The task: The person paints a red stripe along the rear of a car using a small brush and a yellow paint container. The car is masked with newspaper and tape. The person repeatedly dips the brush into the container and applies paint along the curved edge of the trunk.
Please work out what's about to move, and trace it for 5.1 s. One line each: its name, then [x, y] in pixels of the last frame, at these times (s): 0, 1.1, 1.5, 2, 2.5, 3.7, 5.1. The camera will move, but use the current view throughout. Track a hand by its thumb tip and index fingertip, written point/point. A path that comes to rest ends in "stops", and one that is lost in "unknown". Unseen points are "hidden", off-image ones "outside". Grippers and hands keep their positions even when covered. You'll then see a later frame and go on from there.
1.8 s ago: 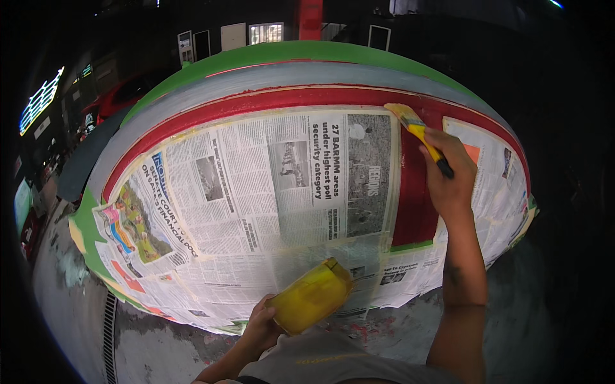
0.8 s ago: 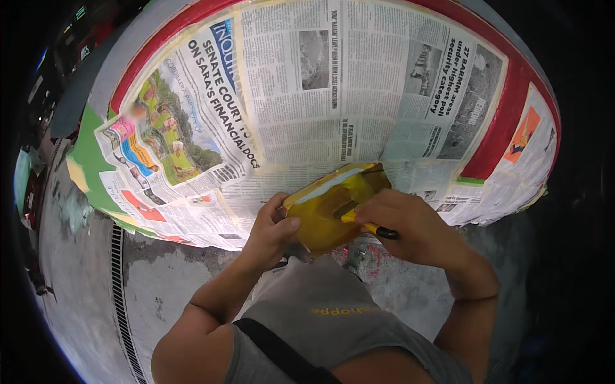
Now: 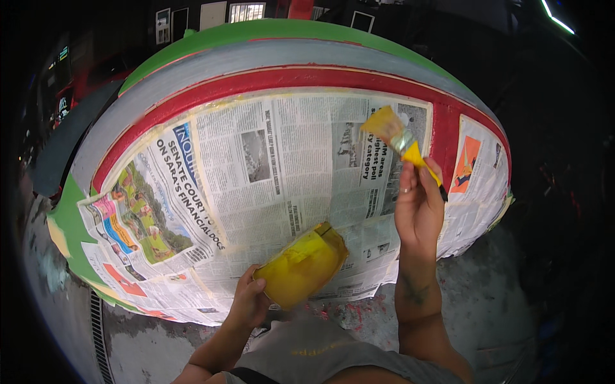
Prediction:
yellow-handled paintbrush: [407, 148] [391, 103] [391, 110] [358, 85] [273, 108] [234, 89] [188, 88]
yellow cut plastic paint container: [303, 266] [284, 272] [283, 273] [278, 276] [279, 277] [256, 284] [218, 301]
left hand: [260, 280]/[271, 265] [244, 285]/[255, 272] [244, 287]/[256, 275] [239, 291]/[251, 278] [239, 294]/[255, 273] [221, 299]/[231, 285] [191, 326]/[200, 310]
right hand: [427, 170]/[425, 160] [384, 114]/[392, 111] [383, 119]/[394, 115] [361, 99]/[373, 92] [278, 122]/[288, 108] [225, 106]/[233, 94] [186, 99]/[190, 88]

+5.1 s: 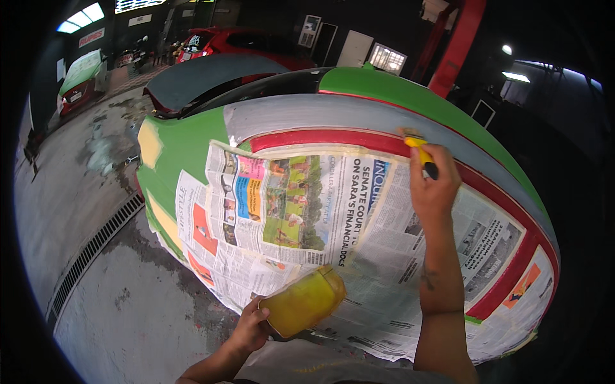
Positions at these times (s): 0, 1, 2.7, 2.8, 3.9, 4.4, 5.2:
yellow-handled paintbrush: [416, 145] [335, 138] [281, 167] [272, 171] [307, 204] [289, 160] [268, 155]
yellow cut plastic paint container: [304, 301] [235, 269] [220, 259] [219, 257] [226, 241] [217, 244] [218, 249]
left hand: [266, 309]/[276, 299] [199, 262]/[218, 262] [185, 249]/[208, 252] [186, 248]/[208, 249] [192, 234]/[210, 233] [185, 237]/[200, 238] [185, 242]/[201, 244]
right hand: [410, 151]/[418, 147] [327, 145]/[335, 140] [278, 178]/[283, 171] [271, 182]/[278, 174] [316, 219]/[312, 215] [289, 170]/[293, 159] [269, 168]/[272, 158]

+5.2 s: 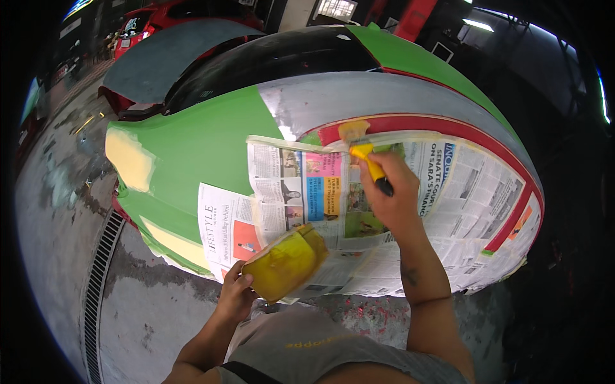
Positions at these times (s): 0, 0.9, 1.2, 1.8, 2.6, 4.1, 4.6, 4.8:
yellow-handled paintbrush: [362, 153] [389, 152] [430, 145] [363, 172] [311, 267] [459, 157] [331, 285] [340, 299]
yellow cut plastic paint container: [286, 263] [279, 262] [285, 263] [289, 264] [289, 259] [270, 252] [318, 267] [333, 278]
left hand: [248, 276]/[256, 264] [244, 274]/[254, 263] [251, 274]/[261, 261] [257, 277]/[267, 262] [261, 272]/[264, 257] [261, 272]/[270, 253] [312, 279]/[325, 265] [331, 290]/[342, 277]
right hand: [365, 167]/[373, 157] [392, 165]/[398, 159] [430, 148]/[436, 146] [370, 185]/[378, 178] [321, 280]/[325, 269] [453, 161]/[458, 163] [353, 309]/[364, 303] [359, 321]/[372, 315]

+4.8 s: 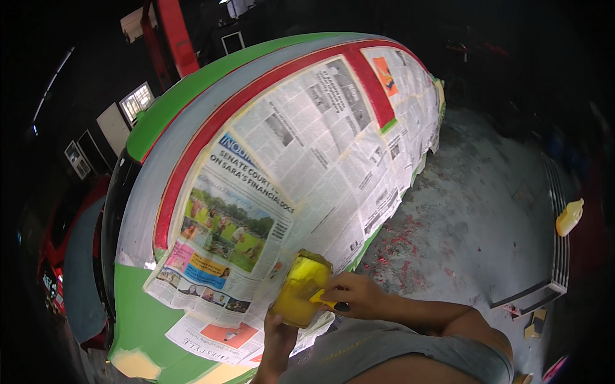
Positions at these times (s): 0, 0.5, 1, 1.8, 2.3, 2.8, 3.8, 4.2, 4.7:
yellow-handled paintbrush: [319, 297] [403, 290] [465, 274] [536, 273] [542, 287] [548, 301] hidden hidden hidden
yellow cut plastic paint container: [302, 289] [395, 280] [464, 264] [536, 267] [543, 281] [547, 297] hidden hidden hidden
left hand: [278, 314]/[288, 291] [400, 293]/[399, 274] [471, 258]/[472, 251] [542, 243]/[542, 246] [553, 258]/[552, 259] [517, 220]/[512, 222] [471, 166]/[467, 170] [481, 176]/[478, 180] [469, 141]/[465, 145]
right hand: [324, 309]/[322, 298] [446, 308]/[450, 288] [520, 287]/[525, 274] [469, 377]/[466, 383] [504, 345]/[502, 351] [516, 309]/[515, 315] [520, 196]/[520, 197] [495, 131]/[493, 130] [513, 146]/[513, 148]

